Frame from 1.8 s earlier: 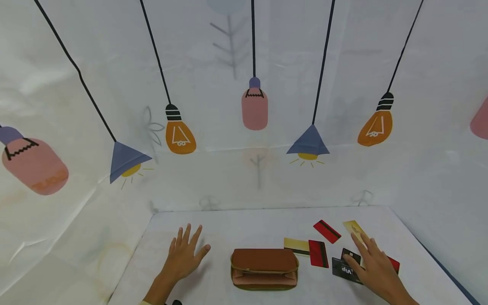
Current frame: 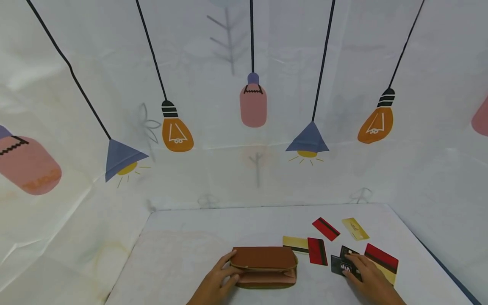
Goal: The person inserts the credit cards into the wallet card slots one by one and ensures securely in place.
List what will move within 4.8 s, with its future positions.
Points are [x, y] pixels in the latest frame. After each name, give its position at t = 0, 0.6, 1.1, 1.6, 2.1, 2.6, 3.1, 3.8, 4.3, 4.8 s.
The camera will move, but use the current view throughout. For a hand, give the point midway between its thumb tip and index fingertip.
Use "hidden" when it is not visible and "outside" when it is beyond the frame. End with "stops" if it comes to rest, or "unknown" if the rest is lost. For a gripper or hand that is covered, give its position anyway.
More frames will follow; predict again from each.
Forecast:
brown zip wallet: [264, 267] [264, 270] [263, 265] [261, 264] [264, 258] [264, 257] [264, 257] [265, 261] [268, 261] [269, 261]
black VIP card: [345, 268] [345, 268] [345, 268] [345, 268] [346, 269] [347, 268] [346, 267] [346, 266] [343, 263] [331, 250]
left hand: [242, 280] [239, 274] [236, 264] [237, 263] [242, 257] [241, 256] [241, 257] [242, 261] stops
right hand: [347, 270] [347, 274] [348, 276] [349, 275] [351, 275] [352, 275] [353, 274] [352, 267] [354, 265] [342, 255]

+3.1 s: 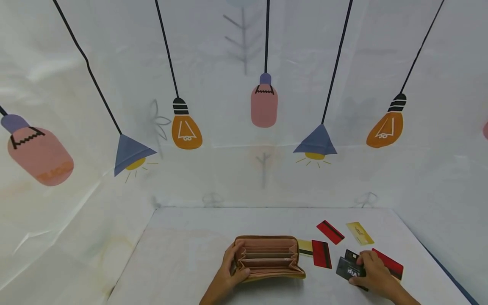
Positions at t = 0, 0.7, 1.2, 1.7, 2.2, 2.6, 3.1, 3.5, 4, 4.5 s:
black VIP card: [351, 271] [350, 270] [348, 267] [337, 253] [302, 241] [286, 238] [270, 238] [264, 239] [260, 241] [259, 243]
right hand: [358, 279] [357, 271] [359, 270] [348, 258] [313, 247] [297, 243] [280, 244] [273, 244] [268, 245] [266, 248]

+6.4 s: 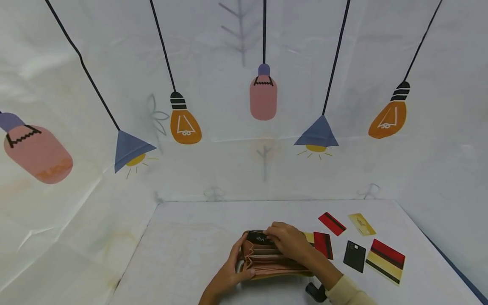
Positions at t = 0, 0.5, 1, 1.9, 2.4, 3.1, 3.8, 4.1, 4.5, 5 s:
right hand: [267, 239] [264, 240] [264, 242] [261, 242] [259, 241] [263, 247] [262, 247] [263, 246] [262, 245] [274, 249]

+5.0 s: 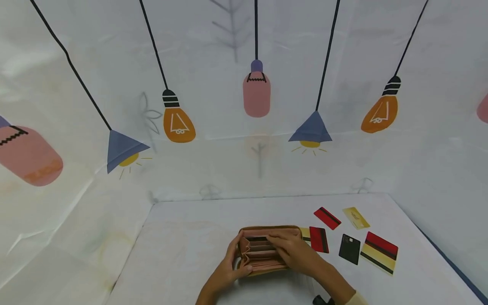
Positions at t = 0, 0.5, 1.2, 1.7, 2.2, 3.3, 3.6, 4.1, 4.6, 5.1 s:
right hand: [271, 245] [301, 238] [349, 244] [376, 249] [382, 256] [385, 269] [386, 268] [389, 269] [392, 264] [396, 263]

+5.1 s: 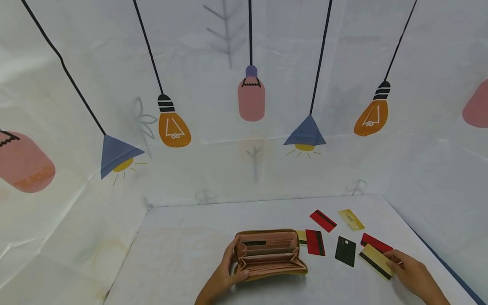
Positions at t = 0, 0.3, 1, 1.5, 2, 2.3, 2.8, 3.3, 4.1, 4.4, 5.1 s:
gold card with black stripe: [377, 261] [373, 255] [341, 244] [315, 233] [294, 230] [284, 228] [277, 231] [272, 235] [279, 237] stops
right hand: [391, 264] [387, 259] [355, 248] [327, 237] [304, 233] [296, 232] [286, 235] [280, 238] [288, 239] stops

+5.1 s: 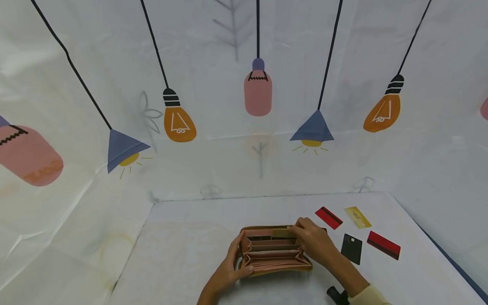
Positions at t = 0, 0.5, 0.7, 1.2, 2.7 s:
right hand: [293, 236] [292, 237] [291, 238] [291, 240] [315, 243]

